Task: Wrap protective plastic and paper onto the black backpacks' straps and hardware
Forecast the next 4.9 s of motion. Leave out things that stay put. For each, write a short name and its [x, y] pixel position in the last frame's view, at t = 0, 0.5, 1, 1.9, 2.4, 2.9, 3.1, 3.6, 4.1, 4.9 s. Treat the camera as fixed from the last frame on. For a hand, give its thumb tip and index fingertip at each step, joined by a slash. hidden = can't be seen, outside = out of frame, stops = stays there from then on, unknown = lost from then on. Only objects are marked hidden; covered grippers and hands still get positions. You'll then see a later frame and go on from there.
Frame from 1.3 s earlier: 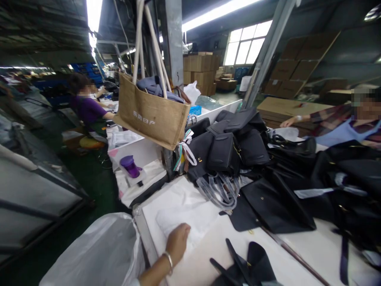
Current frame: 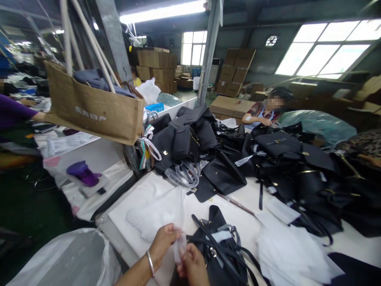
black backpack with gold zipper: [219, 253] [219, 253] [219, 253] [219, 253] [219, 253] [219, 253] [219, 253] [219, 253] [205, 257] [205, 253]
clear plastic strap sleeve: [180, 234] [166, 244] [151, 254] [183, 249] [192, 249] [193, 252] [191, 256] [186, 243] [177, 236] [177, 240]

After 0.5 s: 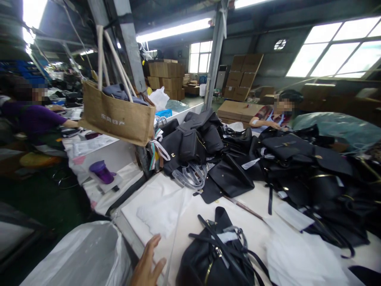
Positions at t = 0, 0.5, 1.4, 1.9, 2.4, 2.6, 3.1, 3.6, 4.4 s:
black backpack with gold zipper: [214, 256] [214, 256] [214, 256] [214, 256] [214, 256] [214, 256] [214, 256] [210, 255] [209, 247]
clear plastic strap sleeve: [173, 236] [159, 244] [189, 242] [197, 243] [197, 244] [195, 247] [191, 237] [183, 229] [183, 233]

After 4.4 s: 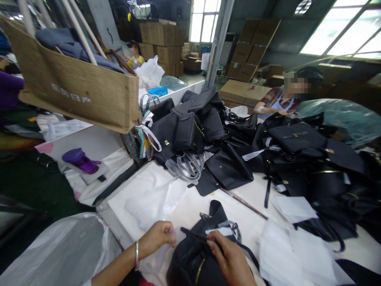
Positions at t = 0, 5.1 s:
black backpack with gold zipper: [202, 258] [214, 260]
clear plastic strap sleeve: [173, 240] [219, 243]
left hand: [178, 240]/[174, 240] [189, 242]/[187, 236]
right hand: [212, 243]/[209, 245] [247, 255]/[244, 256]

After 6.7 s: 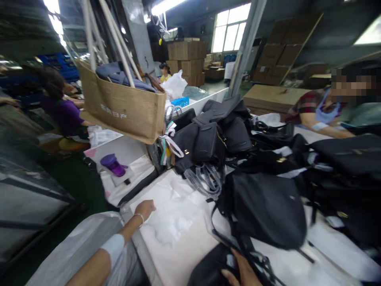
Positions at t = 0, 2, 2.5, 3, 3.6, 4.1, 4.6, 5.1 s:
black backpack with gold zipper: [220, 269] outside outside outside outside outside outside outside
clear plastic strap sleeve: [156, 207] [185, 250] [160, 264] outside outside outside [201, 270] [198, 262]
left hand: [153, 208]/[151, 206] [187, 244]/[185, 249] [173, 247]/[171, 247] unknown
right hand: [226, 269]/[229, 251] [185, 252]/[189, 264] unknown

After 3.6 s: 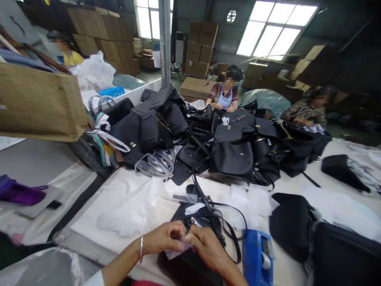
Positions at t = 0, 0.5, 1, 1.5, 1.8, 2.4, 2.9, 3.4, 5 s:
black backpack with gold zipper: [192, 246] [192, 246] [192, 246] [190, 238] [189, 233] [190, 233] [194, 230] [192, 231] hidden
clear plastic strap sleeve: [177, 249] [171, 237] [166, 226] [163, 222] [161, 221] [168, 220] [175, 221] [187, 213] hidden
left hand: [184, 251]/[182, 244] [172, 236]/[175, 230] [164, 223]/[158, 232] [162, 220]/[159, 226] [159, 221]/[156, 225] [165, 219]/[162, 223] [177, 222]/[173, 229] [188, 211]/[186, 218] unknown
right hand: [188, 236]/[193, 246] [180, 231]/[182, 237] [176, 217]/[178, 226] [186, 213]/[183, 213] [188, 215]/[188, 216] [185, 218]/[183, 220] [187, 221]/[185, 214] [196, 214]/[195, 213] unknown

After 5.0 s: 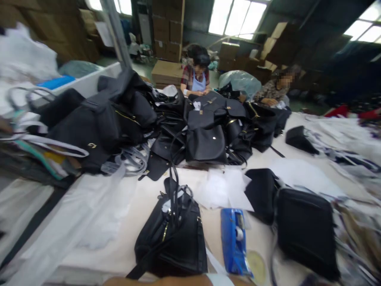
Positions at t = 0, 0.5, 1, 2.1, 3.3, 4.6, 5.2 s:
black backpack with gold zipper: hidden [161, 254] [152, 256] [125, 277] [136, 269] [156, 240] [161, 222]
clear plastic strap sleeve: hidden hidden hidden outside [105, 279] [135, 237] [153, 213]

